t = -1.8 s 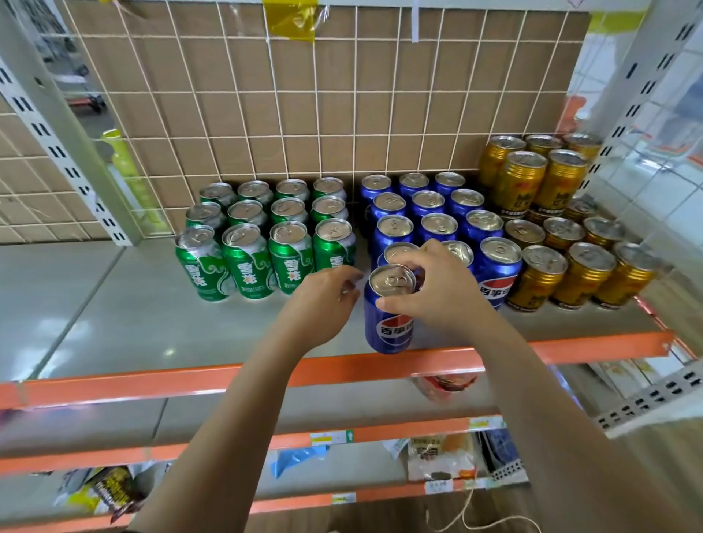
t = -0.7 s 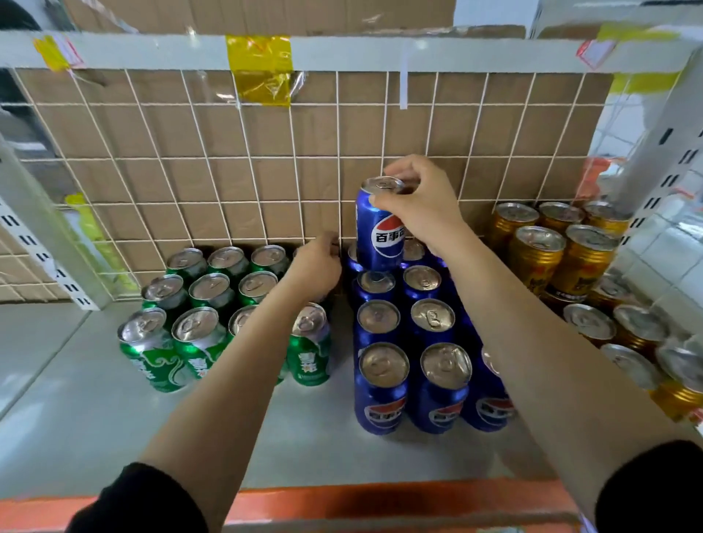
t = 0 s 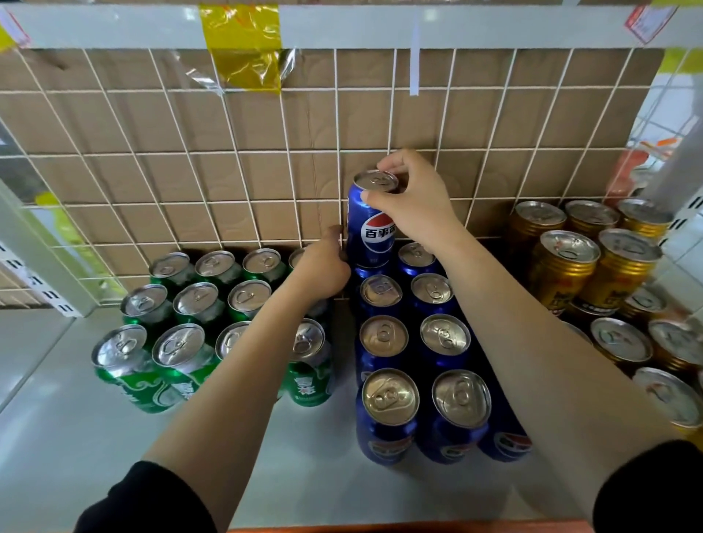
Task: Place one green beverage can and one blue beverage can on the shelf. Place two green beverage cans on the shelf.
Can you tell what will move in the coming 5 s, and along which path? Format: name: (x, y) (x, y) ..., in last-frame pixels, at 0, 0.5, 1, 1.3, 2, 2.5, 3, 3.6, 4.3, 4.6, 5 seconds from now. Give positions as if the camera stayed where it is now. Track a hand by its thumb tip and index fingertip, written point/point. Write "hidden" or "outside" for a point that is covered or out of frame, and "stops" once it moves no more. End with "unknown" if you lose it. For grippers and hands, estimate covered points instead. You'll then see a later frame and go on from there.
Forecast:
left hand: (342, 268)/(340, 227) (334, 255)/(337, 225) (330, 300)/(326, 272) (317, 330)/(302, 289) outside unknown
right hand: (366, 192)/(376, 169) (349, 195)/(368, 176) (355, 267)/(392, 220) (348, 323)/(384, 269) outside outside outside outside outside outside outside

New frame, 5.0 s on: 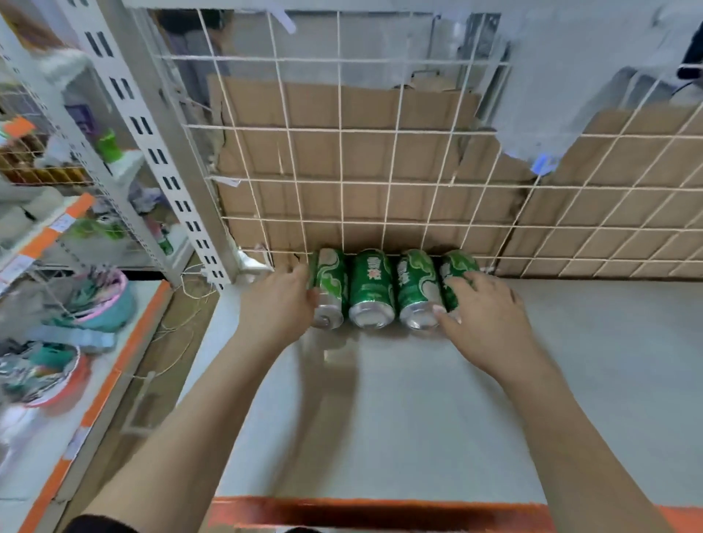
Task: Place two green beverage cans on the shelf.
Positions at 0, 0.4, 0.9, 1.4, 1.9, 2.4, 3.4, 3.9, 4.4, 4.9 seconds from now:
green beverage can: (328, 288) (331, 292) (335, 289) (331, 307) (422, 390) outside outside outside outside outside
green beverage can: (459, 279) (455, 291) (461, 301) (474, 330) (540, 436) outside outside outside outside outside
left hand: (314, 283)/(303, 268) (335, 259)/(326, 249) (345, 313)/(331, 245) (351, 315)/(323, 282) (451, 375)/(435, 336) outside outside outside outside outside
right hand: (437, 307)/(448, 283) (441, 279)/(448, 257) (441, 281)/(449, 254) (447, 326)/(479, 264) (504, 426)/(559, 363) outside outside outside outside outside

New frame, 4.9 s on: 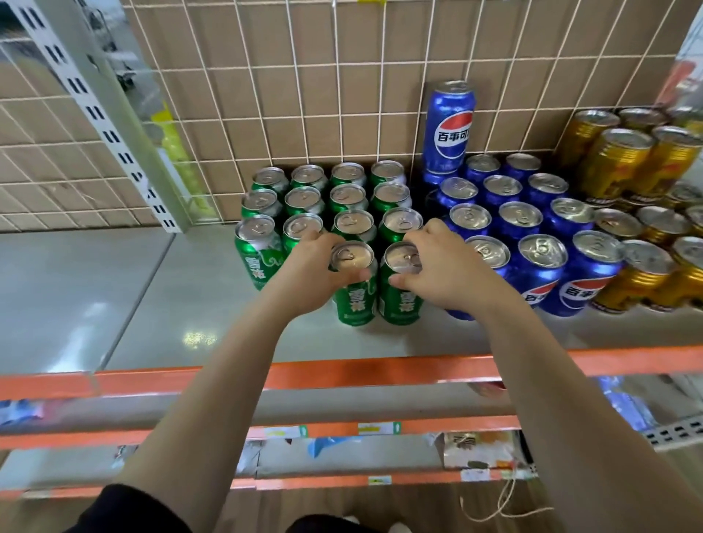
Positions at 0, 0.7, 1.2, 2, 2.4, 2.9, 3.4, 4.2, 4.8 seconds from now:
left hand: (371, 270)/(348, 240) (358, 307)/(317, 247) (214, 496)/(145, 452) outside outside outside outside outside outside
right hand: (385, 280)/(404, 251) (390, 298)/(411, 233) (322, 459)/(321, 393) outside outside outside outside outside outside

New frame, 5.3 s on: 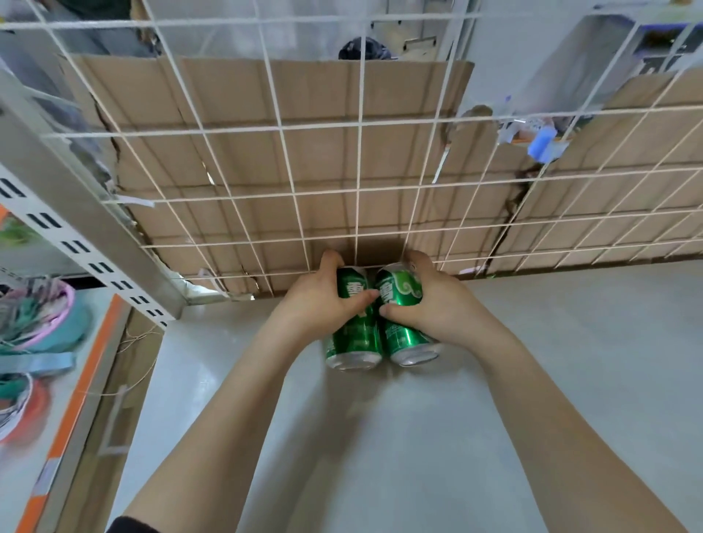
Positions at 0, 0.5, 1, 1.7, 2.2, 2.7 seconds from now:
green beverage can: (354, 319) (395, 339) (683, 478) outside outside outside
green beverage can: (405, 314) (464, 361) outside outside outside outside
left hand: (374, 289)/(343, 269) (433, 351)/(421, 276) outside outside outside outside
right hand: (378, 310)/(401, 252) (448, 372)/(468, 306) outside outside outside outside

